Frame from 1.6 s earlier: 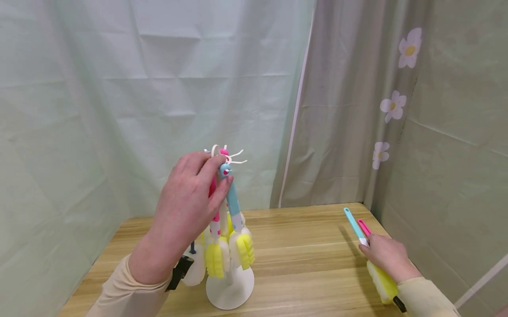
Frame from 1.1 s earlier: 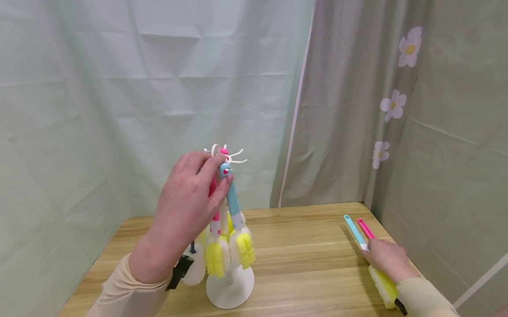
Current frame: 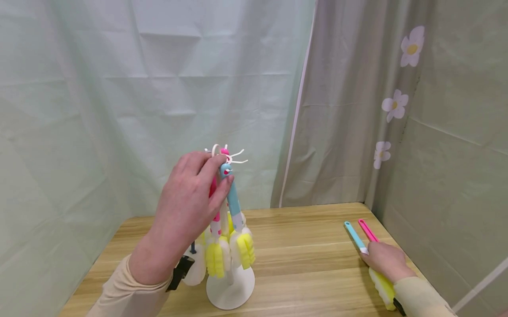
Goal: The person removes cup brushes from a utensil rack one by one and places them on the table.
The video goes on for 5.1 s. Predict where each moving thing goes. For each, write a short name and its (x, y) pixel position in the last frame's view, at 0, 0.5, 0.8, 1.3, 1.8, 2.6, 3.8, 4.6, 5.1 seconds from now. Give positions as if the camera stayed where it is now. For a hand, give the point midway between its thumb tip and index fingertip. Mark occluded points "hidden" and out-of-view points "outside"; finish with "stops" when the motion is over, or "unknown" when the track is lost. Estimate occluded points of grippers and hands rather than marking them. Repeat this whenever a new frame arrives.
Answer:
right hand: (359, 258) (359, 259) (359, 259) (357, 259) (358, 256) (346, 242) (284, 221) (249, 212) (237, 204)

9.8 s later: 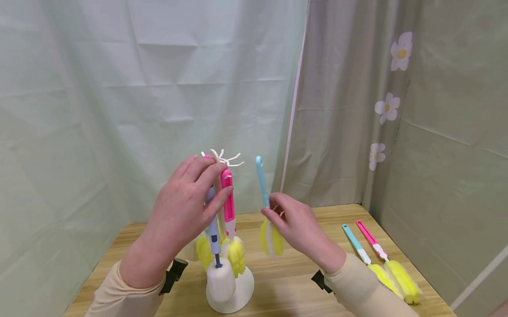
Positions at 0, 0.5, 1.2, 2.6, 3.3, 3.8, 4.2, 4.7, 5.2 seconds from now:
blue-handled yellow sponge brush: (267, 207) (277, 209) (293, 215) (324, 237) (338, 247) (341, 253) (342, 258) (344, 262) (346, 265)
right hand: (255, 211) (265, 213) (281, 217) (310, 230) (324, 239) (327, 246) (327, 251) (331, 255) (334, 256)

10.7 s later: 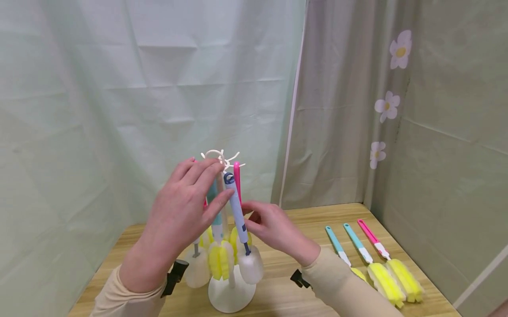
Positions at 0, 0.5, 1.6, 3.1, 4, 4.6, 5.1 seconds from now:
pink-handled yellow sponge brush: (240, 210) (240, 210) (242, 209) (259, 205) (274, 205) (289, 207) (298, 210)
right hand: (227, 218) (227, 219) (229, 216) (245, 211) (261, 209) (276, 210) (285, 212)

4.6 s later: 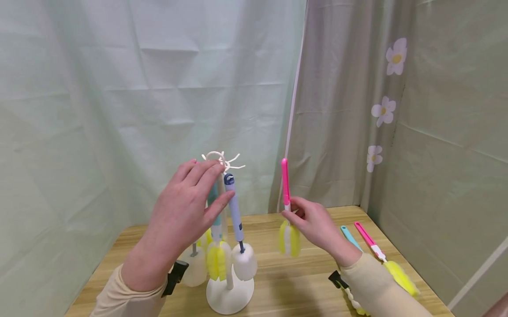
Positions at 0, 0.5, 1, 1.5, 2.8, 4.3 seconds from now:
pink-handled yellow sponge brush: (287, 209) (297, 212) (304, 218) (309, 229) (320, 258) (324, 268)
right hand: (275, 211) (284, 214) (290, 217) (294, 224) (306, 251) (312, 264)

